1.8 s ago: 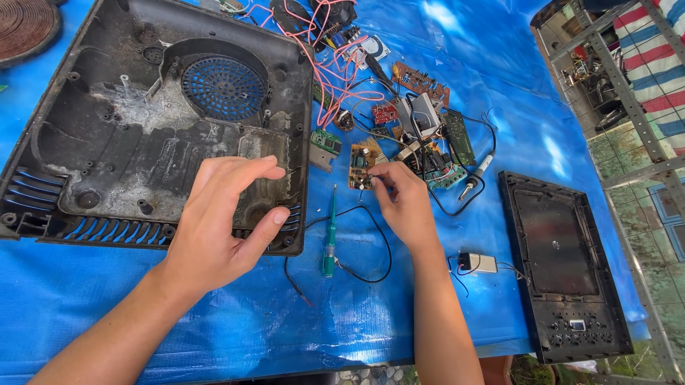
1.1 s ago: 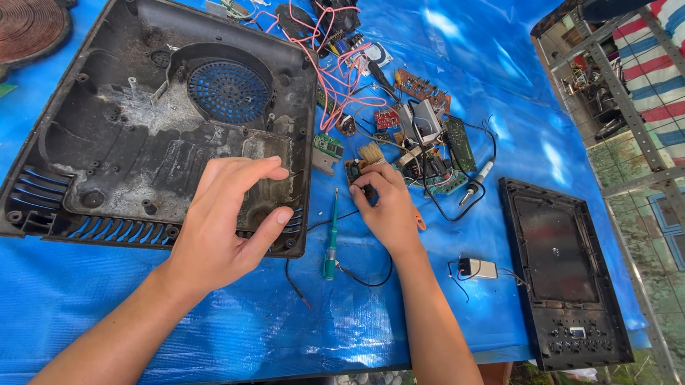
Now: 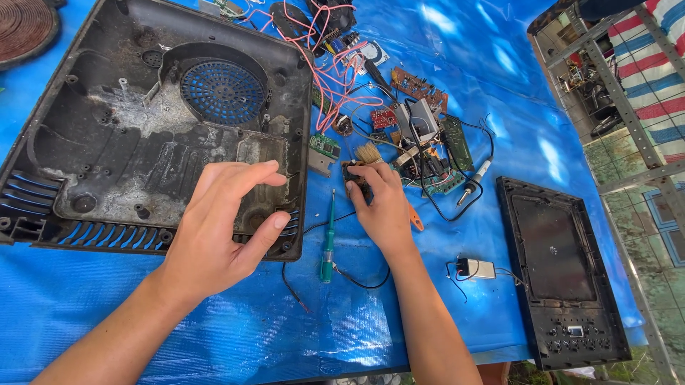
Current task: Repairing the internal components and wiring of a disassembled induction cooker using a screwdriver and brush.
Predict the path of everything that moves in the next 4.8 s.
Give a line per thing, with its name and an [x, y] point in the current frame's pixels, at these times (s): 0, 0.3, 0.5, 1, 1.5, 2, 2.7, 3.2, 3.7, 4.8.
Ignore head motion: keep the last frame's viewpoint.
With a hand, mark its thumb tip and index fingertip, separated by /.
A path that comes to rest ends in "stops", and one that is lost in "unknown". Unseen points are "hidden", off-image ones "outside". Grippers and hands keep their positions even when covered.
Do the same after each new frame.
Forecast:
right hand: [350, 184]/[349, 170] [349, 188]/[348, 185] stops

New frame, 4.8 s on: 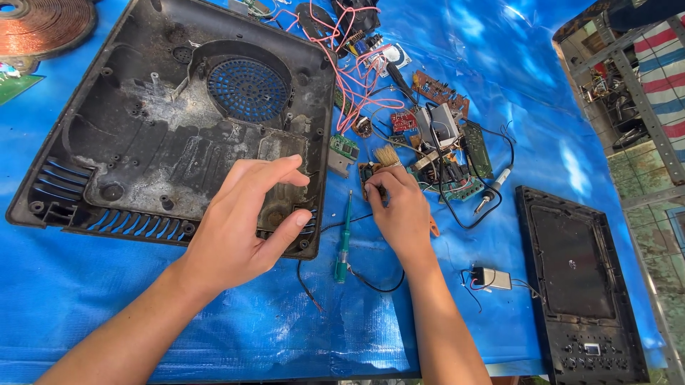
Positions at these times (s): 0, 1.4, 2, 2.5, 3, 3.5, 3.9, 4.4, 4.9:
small brown and green circuit board: [371, 181] [371, 180] [370, 181] [371, 181] [370, 181] [371, 181] [370, 179] [371, 180] [346, 201]
left hand: [304, 215]/[297, 163] [304, 216]/[297, 163] [302, 216]/[295, 162] [303, 214]/[297, 163] [301, 214]/[294, 163] [302, 215]/[298, 164] [303, 215]/[297, 165] [301, 216]/[299, 165] [337, 260]/[315, 174]
right hand: [370, 185]/[368, 186] [369, 186]/[366, 190] [368, 188]/[367, 193] [370, 188]/[369, 193] [368, 192]/[367, 195] [371, 189]/[368, 193] [366, 190]/[366, 186] [370, 184]/[367, 187] [367, 222]/[363, 216]

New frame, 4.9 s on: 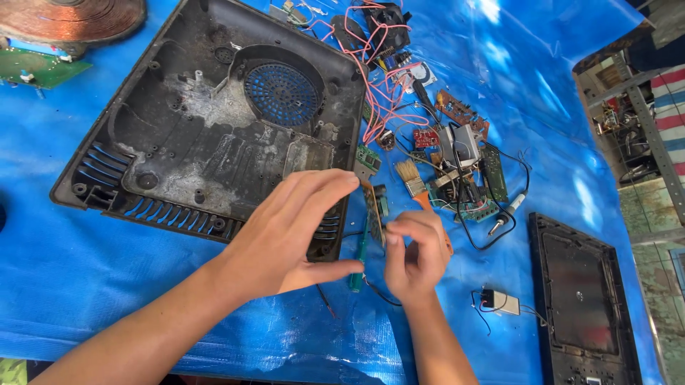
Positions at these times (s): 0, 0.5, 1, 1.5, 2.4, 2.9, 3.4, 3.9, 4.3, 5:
small brown and green circuit board: [376, 211] [349, 235] [345, 238] [339, 240] [334, 232] [333, 234] [335, 236] [331, 233] [335, 228] [337, 226]
left hand: [366, 269]/[355, 183] [368, 267]/[357, 193] [365, 273]/[358, 191] [349, 266]/[356, 194] [351, 252]/[355, 188] [347, 253]/[356, 191] [345, 261]/[362, 200] [345, 257]/[350, 188] [338, 241]/[367, 210] [343, 248]/[366, 193]
right hand: [394, 233]/[390, 228] [377, 257]/[372, 244] [376, 249]/[371, 244] [368, 251]/[364, 244] [366, 248]/[360, 244] [361, 252]/[359, 235] [361, 240]/[362, 256] [363, 249]/[358, 238] [355, 236]/[350, 247] [359, 250]/[358, 243]

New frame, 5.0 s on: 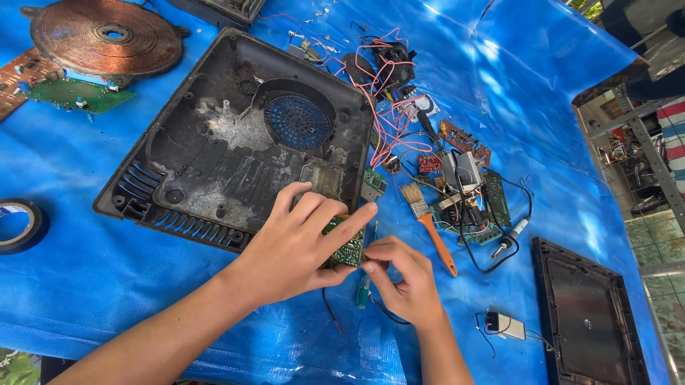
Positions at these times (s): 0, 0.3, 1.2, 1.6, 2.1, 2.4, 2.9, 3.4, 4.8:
small brown and green circuit board: [345, 241] [350, 248] [355, 246] [343, 246] [346, 246] [344, 249] [342, 239] [347, 242] [365, 259]
left hand: [350, 262]/[372, 210] [358, 255]/[385, 236] [346, 241]/[389, 235] [352, 265]/[370, 209] [348, 261]/[373, 213] [352, 269]/[372, 215] [355, 256]/[370, 205] [368, 276]/[356, 204] [368, 301]/[365, 234]
right hand: [365, 264]/[364, 258] [374, 265]/[374, 276] [372, 255]/[379, 278] [366, 265]/[363, 253] [385, 253]/[372, 259] [370, 263]/[364, 260] [397, 245]/[381, 261] [368, 271]/[366, 272] [379, 301]/[362, 273]

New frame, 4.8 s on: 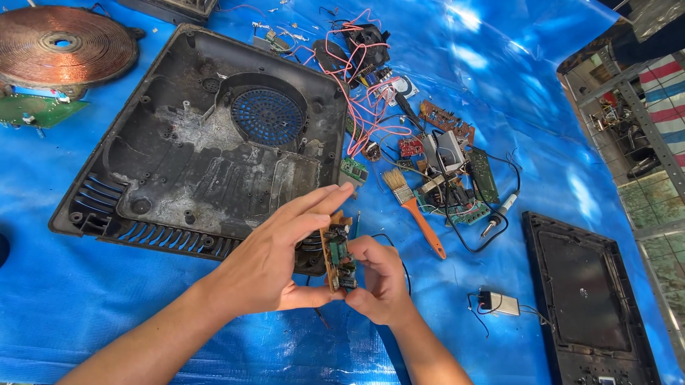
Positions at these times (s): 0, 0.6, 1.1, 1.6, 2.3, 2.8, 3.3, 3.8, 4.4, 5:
small brown and green circuit board: [338, 255] [347, 227] [346, 230] [348, 234] [342, 228] [343, 231] [337, 220] stops
left hand: [344, 297]/[334, 229] [340, 262]/[331, 206] [332, 249]/[334, 216] [331, 250]/[334, 227] [327, 243]/[318, 215] [326, 244]/[319, 217] [327, 235]/[311, 209] stops
right hand: [354, 297]/[340, 268] [352, 261]/[366, 232] [362, 256]/[362, 238] [373, 249]/[364, 238] [375, 248]/[361, 234] [371, 255]/[364, 243] [366, 252]/[362, 240] [368, 237]/[369, 234] [368, 235]/[379, 208] [361, 240]/[381, 211]

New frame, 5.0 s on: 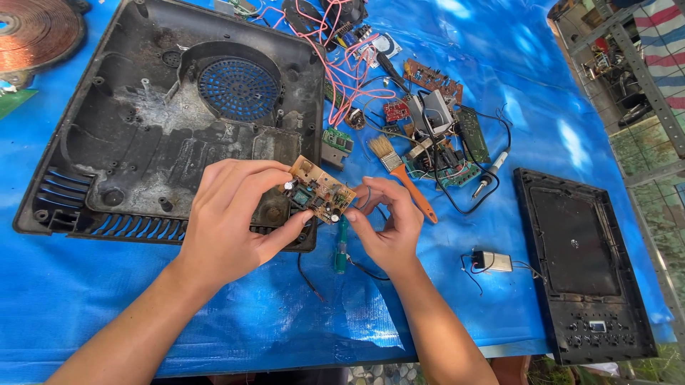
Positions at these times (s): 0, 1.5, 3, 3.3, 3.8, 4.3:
small brown and green circuit board: [320, 189] [313, 189] [328, 220] [331, 239] [302, 221] [298, 222]
left hand: [309, 209]/[290, 180] [300, 208]/[282, 179] [325, 248]/[316, 191] [342, 283]/[334, 202] [306, 222]/[316, 185] [315, 225]/[322, 198]
right hand: [348, 213]/[367, 181] [366, 207]/[376, 208] [362, 213]/[361, 212] [344, 227]/[348, 231] [341, 226]/[339, 219] [338, 226]/[335, 219]

